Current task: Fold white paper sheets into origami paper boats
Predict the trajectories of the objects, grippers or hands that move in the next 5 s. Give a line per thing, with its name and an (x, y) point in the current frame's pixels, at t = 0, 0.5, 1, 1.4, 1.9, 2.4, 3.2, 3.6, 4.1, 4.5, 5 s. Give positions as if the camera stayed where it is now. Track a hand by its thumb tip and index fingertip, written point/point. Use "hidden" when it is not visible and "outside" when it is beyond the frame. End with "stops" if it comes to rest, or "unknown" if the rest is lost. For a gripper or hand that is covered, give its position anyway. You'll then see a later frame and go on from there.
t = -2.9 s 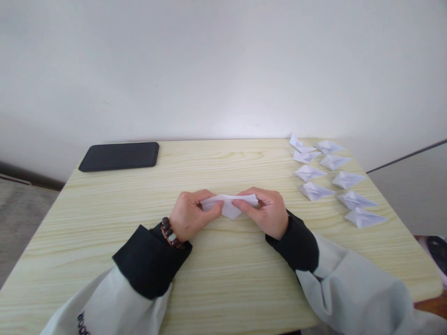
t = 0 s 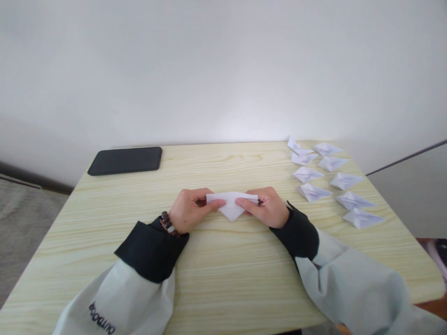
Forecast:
white folded paper sheet: (232, 205) (230, 195) (228, 194) (229, 189) (226, 187) (228, 188) (228, 189) (228, 189) (230, 190) (233, 191) (228, 188)
left hand: (225, 202)/(217, 208) (220, 195)/(219, 192) (215, 196)/(221, 195) (217, 198)/(222, 193) (214, 198)/(219, 195) (214, 194)/(220, 191) (213, 192)/(218, 190) (213, 193)/(218, 187) (212, 193)/(215, 185) (220, 198)/(229, 196) (221, 195)/(226, 191)
right hand: (238, 201)/(248, 215) (243, 195)/(239, 194) (247, 197)/(235, 195) (241, 197)/(235, 193) (244, 194)/(238, 193) (244, 190)/(237, 187) (245, 188)/(238, 183) (234, 200)/(221, 200) (263, 195)/(245, 199) (254, 199)/(245, 200) (236, 193)/(231, 191)

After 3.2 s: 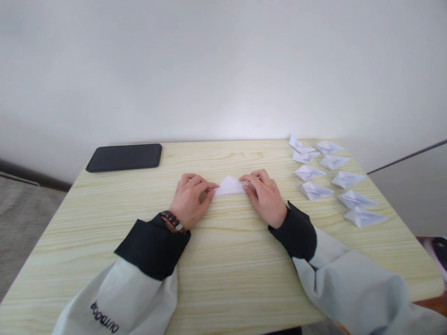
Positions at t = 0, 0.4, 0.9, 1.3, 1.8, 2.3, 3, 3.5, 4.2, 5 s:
left hand: (214, 190)/(218, 188) (213, 191)/(218, 185) (213, 191)/(215, 183) (220, 196)/(230, 194) (222, 192)/(227, 189) (224, 196)/(229, 195) (197, 183)/(206, 180) (202, 184)/(210, 183) (223, 198)/(227, 198) (214, 194)/(216, 197)
right hand: (245, 186)/(239, 181) (235, 198)/(221, 197) (264, 193)/(246, 197) (255, 197)/(245, 198) (237, 191)/(232, 189) (233, 197)/(229, 195) (246, 186)/(243, 186) (244, 189)/(241, 188) (234, 198)/(229, 198) (242, 192)/(238, 193)

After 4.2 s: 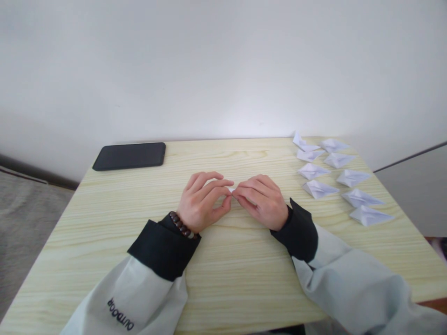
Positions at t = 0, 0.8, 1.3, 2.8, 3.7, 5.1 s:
left hand: (227, 196)/(231, 196) (218, 192)/(220, 195) (203, 186)/(207, 186) (224, 194)/(227, 168) (220, 190)/(224, 183) (229, 196)/(228, 190)
right hand: (238, 197)/(233, 197) (246, 190)/(241, 192) (255, 185)/(251, 185) (247, 185)/(245, 184) (247, 190)/(245, 190) (243, 193)/(238, 189)

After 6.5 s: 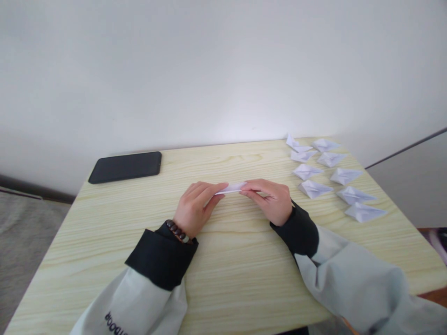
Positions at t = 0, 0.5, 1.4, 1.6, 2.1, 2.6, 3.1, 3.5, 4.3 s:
white folded paper sheet: (230, 189) (224, 192) (217, 199) (216, 200) (216, 203) (216, 204) (216, 204) (216, 204) (225, 194)
left hand: (222, 197)/(227, 186) (224, 199)/(221, 195) (229, 199)/(223, 186) (229, 200)/(223, 186) (231, 205)/(224, 194) (230, 204)/(224, 194) (230, 205)/(226, 193) (231, 206)/(228, 195) (226, 199)/(221, 183)
right hand: (244, 191)/(241, 193) (245, 190)/(242, 188) (240, 208)/(230, 206) (238, 211)/(229, 209) (236, 208)/(237, 210) (241, 206)/(236, 211) (239, 208)/(238, 213) (240, 210)/(238, 214) (245, 194)/(244, 199)

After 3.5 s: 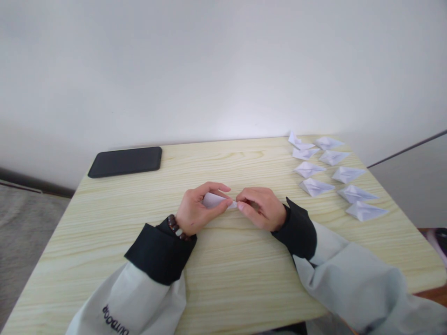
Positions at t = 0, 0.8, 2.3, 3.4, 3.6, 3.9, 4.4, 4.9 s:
white folded paper sheet: (217, 200) (226, 191) (235, 189) stops
left hand: (231, 203)/(228, 191) (227, 195)/(222, 179) (225, 192)/(220, 186) (222, 193)/(223, 190) (224, 196)/(225, 192) (224, 195)/(225, 197) (224, 196)/(225, 197) (223, 192)/(222, 193)
right hand: (240, 207)/(239, 210) (246, 191)/(245, 196) (242, 193)/(242, 192) (241, 194)/(239, 194) (242, 193)/(239, 194) (242, 195)/(237, 196) (242, 195)/(238, 196) (239, 193)/(240, 191)

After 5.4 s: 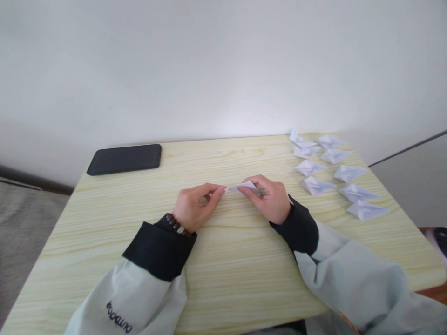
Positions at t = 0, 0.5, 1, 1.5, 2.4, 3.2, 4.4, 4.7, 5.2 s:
white folded paper sheet: (240, 187) (237, 191) (238, 189) (233, 180) (229, 189) (232, 184) stops
left hand: (224, 192)/(225, 190) (225, 193)/(228, 192) (227, 194)/(229, 192) (219, 188)/(220, 192) (227, 195)/(226, 201) (223, 193)/(223, 202) (234, 205)/(226, 175) stops
right hand: (241, 189)/(243, 187) (240, 193)/(239, 192) (239, 191)/(239, 189) (242, 187)/(240, 179) (242, 187)/(238, 189) (247, 182)/(242, 183) (239, 198)/(242, 195) stops

